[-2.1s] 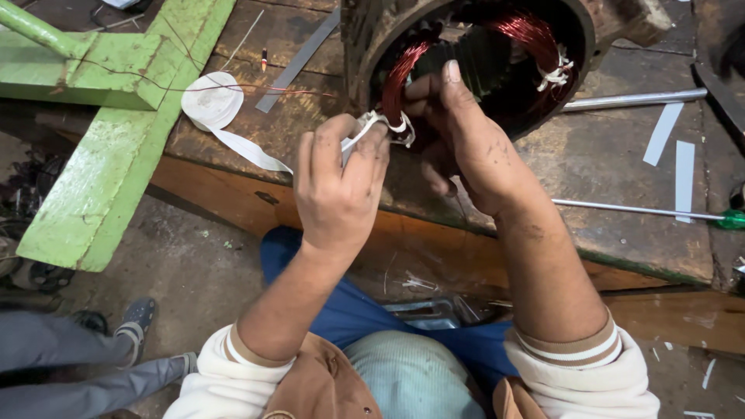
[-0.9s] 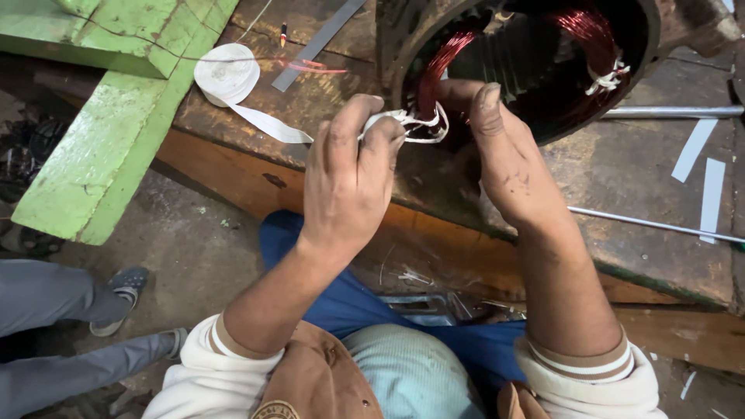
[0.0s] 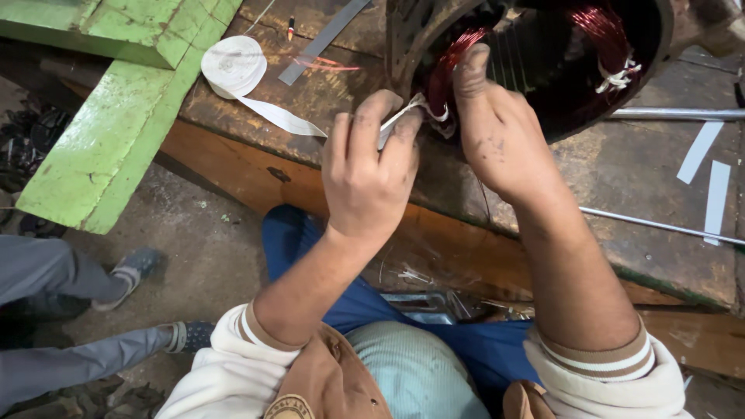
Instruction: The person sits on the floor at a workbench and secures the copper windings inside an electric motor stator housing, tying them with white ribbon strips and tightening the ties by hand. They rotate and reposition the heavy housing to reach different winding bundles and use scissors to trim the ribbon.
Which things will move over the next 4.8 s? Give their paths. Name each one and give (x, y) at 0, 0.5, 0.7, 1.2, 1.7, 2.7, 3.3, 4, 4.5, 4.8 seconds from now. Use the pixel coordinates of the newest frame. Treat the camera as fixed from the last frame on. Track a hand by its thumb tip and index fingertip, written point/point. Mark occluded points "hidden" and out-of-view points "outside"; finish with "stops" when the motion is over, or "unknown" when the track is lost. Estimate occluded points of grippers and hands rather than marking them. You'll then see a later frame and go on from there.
white ribbon strip trailing from its roll: (396, 116) (398, 115) (409, 112) (406, 114) (403, 175) (363, 270) (331, 260) (401, 215) (415, 225) (415, 217)
left hand: (404, 129)/(412, 110) (421, 134)/(413, 117) (421, 127)/(414, 120) (412, 120)/(400, 104) (396, 189)/(389, 181) (356, 258)/(315, 274) (245, 213)/(219, 234) (398, 151)/(410, 121) (404, 124)/(408, 105) (403, 120)/(408, 107)
right hand: (479, 50)/(454, 111) (488, 47)/(447, 99) (487, 55)/(450, 103) (487, 60)/(452, 104) (434, 187)/(443, 146) (545, 282)/(529, 272) (676, 321)/(659, 321) (510, 110)/(535, 91) (462, 93)/(465, 84) (483, 63)/(454, 95)

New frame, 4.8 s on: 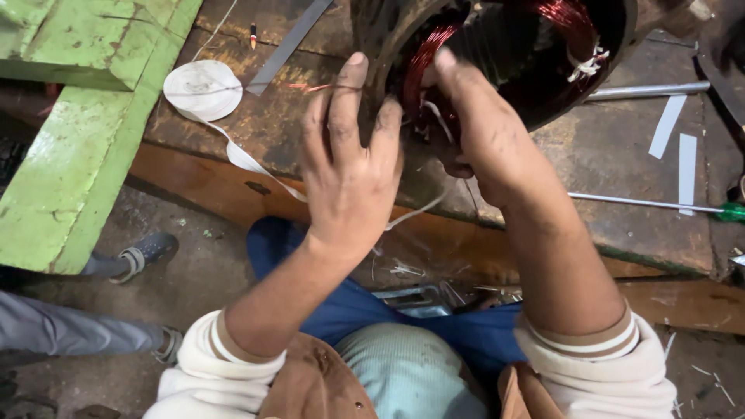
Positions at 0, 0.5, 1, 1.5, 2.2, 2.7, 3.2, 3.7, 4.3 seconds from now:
white ribbon strip trailing from its roll: (402, 219) (415, 207) (365, 164) (388, 179) (375, 122) (370, 120) (374, 110) (381, 154) (403, 263)
left hand: (378, 123)/(382, 109) (387, 115)/(387, 117) (360, 194)/(361, 188) (394, 160)/(402, 137) (389, 135)/(386, 116) (387, 130)/(384, 109) (387, 128)/(384, 107) (380, 191)/(376, 176) (400, 168)/(399, 138)
right hand: (453, 58)/(427, 93) (446, 67)/(423, 89) (375, 255)/(371, 240) (393, 328)/(372, 307) (430, 104)/(441, 93) (461, 65)/(426, 90) (437, 81)/(408, 114) (383, 206)/(374, 186) (338, 272)/(356, 259)

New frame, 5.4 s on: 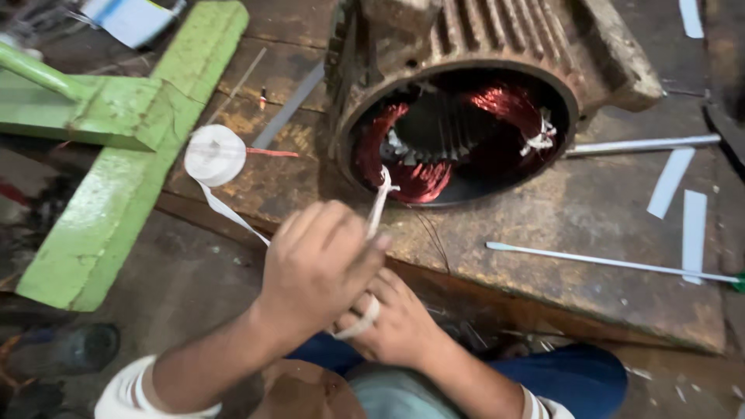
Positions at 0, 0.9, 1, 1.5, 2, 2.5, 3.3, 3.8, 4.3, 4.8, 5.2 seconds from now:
white ribbon strip trailing from its roll: (376, 215) (378, 230) (398, 230) (401, 227) (413, 222) (396, 202) (371, 205) (366, 226) (374, 211) (371, 204) (388, 197)
left hand: (387, 241)/(365, 240) (376, 260)/(372, 243) (372, 251)/(379, 232) (380, 222)/(416, 218) (393, 239)/(392, 214) (372, 238)/(377, 218) (356, 209)/(351, 205) (377, 231)/(375, 203) (374, 217)/(371, 208) (369, 214)/(342, 206) (352, 186)/(333, 204)
right hand: (336, 332)/(327, 315) (411, 244)/(399, 212) (414, 232)/(413, 214) (422, 239)/(415, 225) (429, 243)/(425, 268) (511, 160)/(482, 200) outside (474, 217)/(466, 170) (425, 210)/(417, 165) (422, 264)/(404, 243) (444, 251)/(430, 242)

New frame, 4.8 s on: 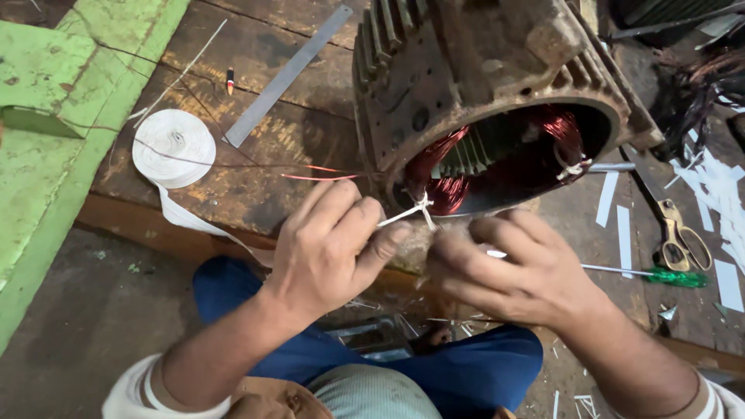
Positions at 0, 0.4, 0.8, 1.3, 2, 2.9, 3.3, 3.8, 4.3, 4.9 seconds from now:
white ribbon strip trailing from its roll: (398, 216) (410, 209) (408, 239) (380, 221) (399, 243) (402, 248) (400, 250) (284, 282) (276, 233) (289, 291)
brass-handled scissors: (668, 216) (668, 216) (668, 216) (662, 215) (533, 252) (569, 267) (473, 208) (512, 255) (657, 247) (706, 255)
thin copper lead wires: (314, 173) (314, 173) (314, 173) (314, 173) (314, 173) (314, 173) (314, 173) (314, 173) (314, 173) (388, 238)
left hand: (406, 228)/(371, 219) (389, 200)/(367, 218) (389, 268)/(437, 258) (357, 241)/(366, 220) (389, 261)/(377, 252) (392, 273)/(377, 268) (394, 278)/(382, 273) (379, 313)/(367, 307) (349, 192)/(349, 173) (413, 264)/(402, 218)
right hand: (443, 275)/(433, 256) (452, 260)/(445, 253) (441, 307)/(438, 306) (669, 256)/(688, 245) (545, 259)/(598, 238) (589, 272)/(624, 266) (516, 190)/(521, 176) (538, 252)/(551, 245) (651, 273)/(661, 271) (417, 291)/(432, 269)

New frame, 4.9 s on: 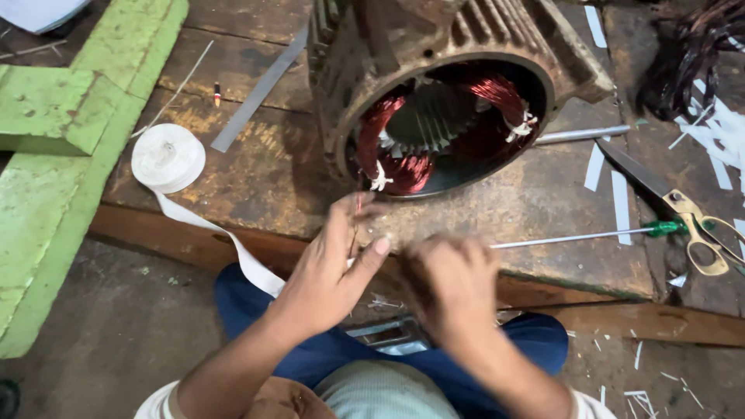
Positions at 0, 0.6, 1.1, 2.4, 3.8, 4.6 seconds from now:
white ribbon strip trailing from its roll: (262, 276) (199, 259) (216, 220) (98, 238) (226, 246) (238, 257)
thin copper lead wires: (356, 221) (328, 259) (345, 254) (310, 226) (383, 211) (387, 193)
left hand: (382, 244)/(369, 201) (316, 267)/(311, 266) (317, 260)/(318, 252) (98, 230)/(63, 229) (357, 218)/(374, 198) (366, 196)/(363, 181)
right hand: (401, 275)/(410, 251) (369, 253)/(368, 245) (368, 257)/(367, 245) (369, 224)/(375, 225) (395, 217)/(384, 217) (392, 215)/(416, 201)

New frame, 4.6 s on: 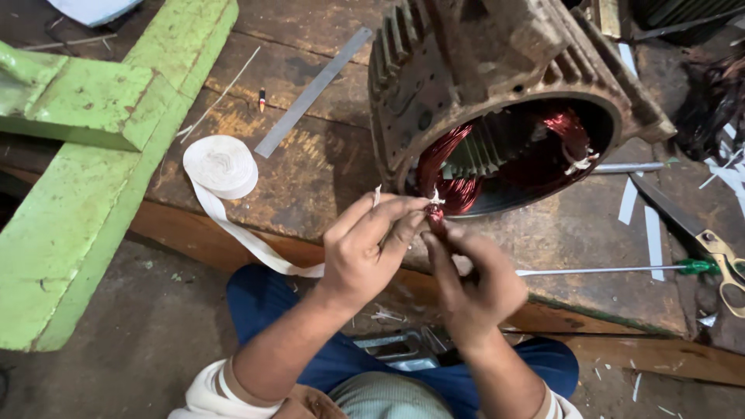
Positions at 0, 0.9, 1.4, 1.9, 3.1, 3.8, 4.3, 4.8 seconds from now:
white ribbon strip trailing from its roll: (285, 267) (285, 264) (273, 248) (290, 248) (309, 49) (276, 237) (312, 227) (280, 141)
thin copper lead wires: (434, 214) (416, 198) (449, 205) hidden hidden hidden hidden hidden
left hand: (414, 215)/(414, 201) (401, 210)/(401, 193) (444, 198)/(381, 96) (440, 160)/(400, 70) (344, 33)/(325, 12) (390, 197)/(411, 183) (413, 179)/(438, 159) outside
right hand: (435, 235)/(462, 224) (428, 211)/(427, 186) (445, 207)/(462, 190) (432, 237)/(433, 204) (429, 215)/(449, 203) (432, 223)/(440, 214) (457, 224)/(444, 185) (473, 254)/(485, 242)

